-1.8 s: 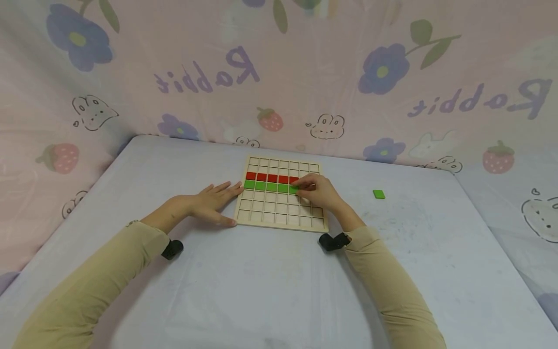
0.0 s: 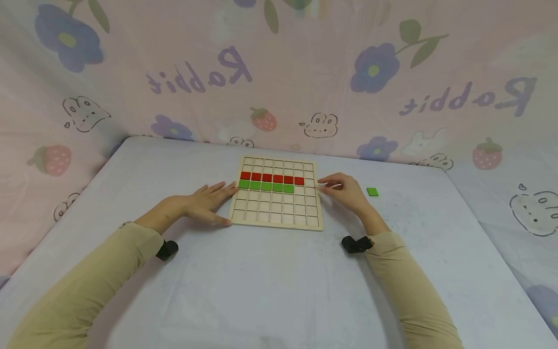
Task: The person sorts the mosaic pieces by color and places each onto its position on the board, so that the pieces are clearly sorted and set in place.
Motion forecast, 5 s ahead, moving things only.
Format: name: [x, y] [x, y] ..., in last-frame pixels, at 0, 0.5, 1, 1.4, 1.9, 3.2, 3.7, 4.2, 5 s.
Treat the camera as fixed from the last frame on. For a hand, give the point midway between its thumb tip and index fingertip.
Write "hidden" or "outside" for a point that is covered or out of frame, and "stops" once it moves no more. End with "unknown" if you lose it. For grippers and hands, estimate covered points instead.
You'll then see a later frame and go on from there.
green square mosaic tile: [372, 192] [372, 192] [372, 192] [372, 192] [372, 192] [372, 192] [370, 194] [367, 194] [359, 192]
right hand: [323, 185] [333, 185] [342, 186] [349, 186] [359, 187] [368, 191] [370, 194] [370, 195] [364, 190]

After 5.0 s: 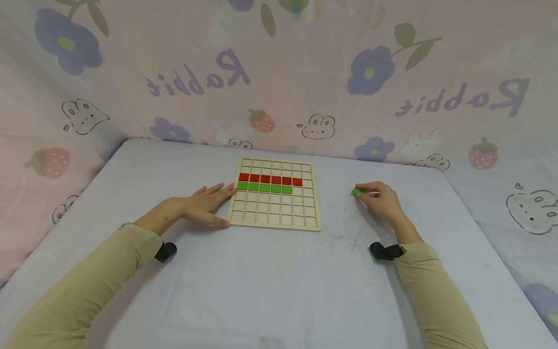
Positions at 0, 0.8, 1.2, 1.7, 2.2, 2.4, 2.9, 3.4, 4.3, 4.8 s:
green square mosaic tile: [357, 192] [347, 183] [340, 183] [330, 182] [319, 183] [315, 183] [307, 184] [302, 188] [298, 191] [297, 190]
right hand: [362, 190] [352, 183] [344, 182] [334, 182] [323, 182] [318, 183] [310, 184] [303, 188] stops

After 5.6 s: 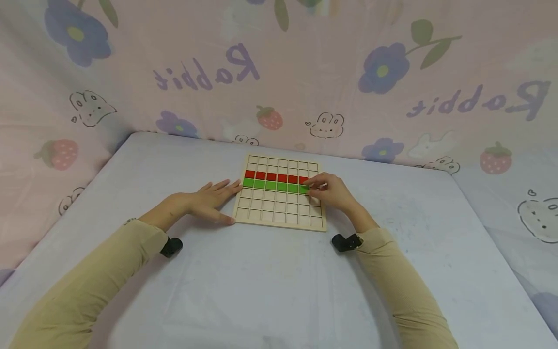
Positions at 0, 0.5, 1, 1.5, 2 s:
right hand: [309, 188] [313, 189] [321, 187] stops

